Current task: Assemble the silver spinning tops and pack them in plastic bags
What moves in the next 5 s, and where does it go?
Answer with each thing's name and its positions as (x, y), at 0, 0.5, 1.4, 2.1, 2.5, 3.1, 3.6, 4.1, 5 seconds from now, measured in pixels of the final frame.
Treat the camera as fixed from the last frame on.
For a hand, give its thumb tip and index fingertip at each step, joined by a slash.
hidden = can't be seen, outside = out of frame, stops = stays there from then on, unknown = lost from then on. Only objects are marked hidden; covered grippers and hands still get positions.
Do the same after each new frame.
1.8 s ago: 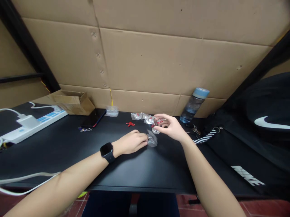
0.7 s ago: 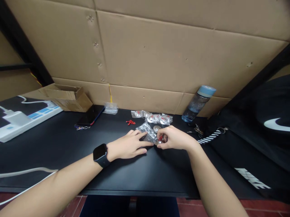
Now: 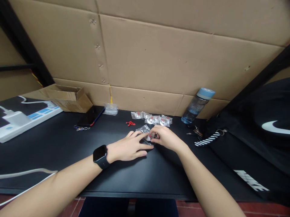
clear plastic bag: (145, 134) (147, 136) (144, 129) (143, 129) (147, 117) hidden hidden hidden hidden
pair of silver tops with red stems: (152, 136) (147, 131) (144, 130) (143, 129) (147, 117) hidden hidden hidden hidden
silver spinning top disc: hidden hidden hidden hidden hidden (159, 129) (149, 126) (143, 126) (142, 128)
red plastic stem: hidden hidden hidden hidden hidden (134, 126) (132, 129) (140, 128) (141, 129)
left hand: (146, 153)/(154, 148) (140, 142)/(146, 137) (140, 134)/(143, 129) (139, 128)/(141, 122) (130, 123)/(131, 122) (131, 126)/(131, 126) (134, 125)/(132, 127) (141, 129)/(142, 126) (140, 128)/(141, 130)
right hand: (153, 140)/(150, 135) (152, 131)/(150, 131) (150, 132)/(146, 130) (145, 132)/(144, 127) (147, 118)/(146, 114) (158, 134)/(155, 127) (151, 131)/(149, 122) (143, 134)/(144, 123) (143, 130)/(142, 128)

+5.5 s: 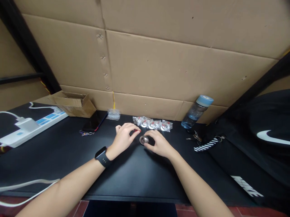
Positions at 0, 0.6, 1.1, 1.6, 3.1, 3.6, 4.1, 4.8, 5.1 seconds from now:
silver spinning top disc: (144, 140) (143, 139) (141, 135) (142, 134) (146, 139) (144, 135) (144, 141) (147, 145) (147, 145)
silver spinning top disc: hidden hidden hidden hidden hidden hidden hidden (161, 134) (152, 131)
red plastic stem: (140, 131) (143, 139) (141, 136) (141, 134) (146, 139) (144, 135) (147, 141) (148, 143) (148, 143)
red plastic stem: hidden hidden hidden hidden hidden hidden hidden (134, 134) (142, 135)
left hand: (140, 131)/(140, 132) (142, 138)/(142, 138) (141, 136)/(141, 137) (142, 135)/(142, 136) (145, 140)/(146, 141) (141, 133)/(143, 133) (145, 147)/(148, 136) (135, 135)/(133, 138) (141, 135)/(141, 135)
right hand: (145, 143)/(144, 137) (145, 138)/(143, 139) (143, 137)/(144, 133) (145, 136)/(143, 135) (147, 140)/(146, 139) (146, 137)/(146, 138) (148, 141)/(149, 142) (160, 138)/(157, 131) (153, 136)/(152, 128)

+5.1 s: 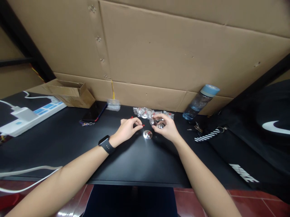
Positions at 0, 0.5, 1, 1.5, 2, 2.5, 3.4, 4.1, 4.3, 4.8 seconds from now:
silver spinning top disc: (148, 135) (148, 135) (148, 135) (148, 135) (148, 135) (148, 135) (148, 135) (149, 122) (149, 122) (156, 121)
silver spinning top disc: (153, 122) (145, 123) (145, 123) (143, 128) (142, 134) (142, 134) (141, 134) (146, 122) (147, 122) (155, 120)
clear plastic bag: hidden hidden hidden hidden hidden (114, 107) hidden hidden hidden (146, 116)
red plastic stem: (143, 125) (143, 123) (145, 123) (145, 128) (144, 132) (142, 133) hidden hidden hidden hidden
left hand: (142, 125)/(142, 125) (144, 123)/(145, 124) (143, 123)/(143, 123) (142, 123)/(144, 120) (137, 125)/(142, 117) (113, 112)/(116, 108) (142, 132)/(142, 134) (146, 121)/(143, 118) (146, 122)/(144, 119) (143, 121)/(143, 114)
right hand: (154, 127)/(154, 118) (146, 130)/(147, 123) (146, 128)/(145, 127) (147, 126)/(147, 125) (146, 129)/(145, 127) (161, 124)/(157, 121) (151, 133)/(151, 134) (151, 122)/(151, 121) (151, 124)/(149, 116) (153, 125)/(152, 115)

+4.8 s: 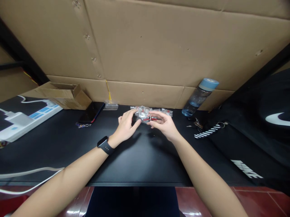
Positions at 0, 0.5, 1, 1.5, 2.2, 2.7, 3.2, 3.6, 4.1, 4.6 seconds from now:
silver spinning top disc: (152, 119) (161, 129) (159, 131) (151, 126) (147, 127) (145, 126) (144, 124) (150, 119) hidden hidden
silver spinning top disc: (152, 118) (161, 127) (159, 130) (151, 125) (147, 126) (146, 125) (145, 124) (150, 118) hidden hidden
clear plastic bag: (143, 115) (151, 127) (149, 127) (149, 129) (147, 128) (146, 126) (144, 125) (149, 119) (157, 114) (157, 114)
left hand: (140, 120)/(140, 112) (148, 142)/(154, 135) (148, 145)/(155, 137) (148, 145)/(153, 139) (144, 128)/(143, 128) (141, 126)/(140, 130) (142, 128)/(143, 122) (135, 123)/(137, 116) (130, 120)/(132, 118) (132, 121)/(131, 123)
right hand: (149, 123)/(149, 113) (160, 134)/(157, 128) (157, 136)/(157, 133) (153, 127)/(150, 124) (151, 128)/(151, 128) (152, 126)/(151, 125) (149, 125)/(146, 124) (156, 120)/(154, 114) (160, 120)/(160, 119) (158, 129)/(156, 125)

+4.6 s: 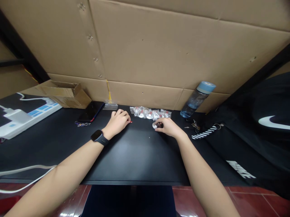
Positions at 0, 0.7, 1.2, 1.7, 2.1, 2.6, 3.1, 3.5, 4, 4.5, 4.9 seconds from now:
silver spinning top disc: (159, 125) (146, 120) (141, 122) (142, 122) (141, 121) (142, 123) (140, 125) (141, 127) (144, 134) stops
red plastic stem: (131, 122) (140, 120) (139, 121) (141, 122) (140, 122) (142, 123) (143, 125) (144, 126) (147, 132) stops
red plastic stem: hidden hidden hidden hidden hidden hidden hidden hidden (128, 122) (132, 122) (138, 124)
left hand: (131, 121)/(130, 123) (140, 120)/(140, 122) (142, 120)/(142, 122) (142, 123)/(143, 122) (142, 123)/(142, 122) (142, 124)/(142, 123) (147, 130)/(146, 119) (146, 133)/(144, 124) (129, 124)/(130, 118) (131, 121)/(130, 123) (138, 123)/(138, 124)
right hand: (157, 129)/(154, 126) (147, 125)/(147, 116) (141, 129)/(144, 120) (141, 128)/(145, 121) (143, 125)/(142, 121) (145, 123)/(144, 124) (146, 124)/(145, 126) (148, 123)/(146, 124) (152, 127)/(150, 127) (158, 132)/(155, 127) (159, 136)/(156, 128)

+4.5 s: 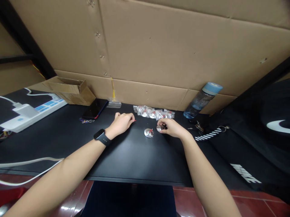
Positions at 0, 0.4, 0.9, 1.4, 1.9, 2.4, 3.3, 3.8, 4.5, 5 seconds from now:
silver spinning top disc: (160, 128) (159, 130) (156, 132) (158, 134) (154, 135) (160, 134) (145, 121) (146, 121) (144, 123) (142, 126)
red plastic stem: (135, 121) (141, 123) (142, 123) (142, 123) (143, 123) (143, 123) (144, 121) (146, 121) (146, 123) (145, 126)
left hand: (134, 120)/(133, 122) (141, 122)/(141, 123) (141, 122)/(140, 123) (142, 121)/(141, 123) (142, 122)/(141, 123) (142, 122)/(141, 124) (144, 121)/(145, 122) (145, 121)/(145, 122) (142, 120)/(144, 117) (146, 127)/(146, 127)
right hand: (160, 131)/(158, 127) (162, 136)/(158, 128) (158, 138)/(156, 130) (161, 138)/(156, 131) (155, 143)/(152, 132) (163, 140)/(155, 131) (144, 128)/(148, 121) (144, 128)/(150, 122) (148, 124)/(147, 126) (147, 125)/(147, 126)

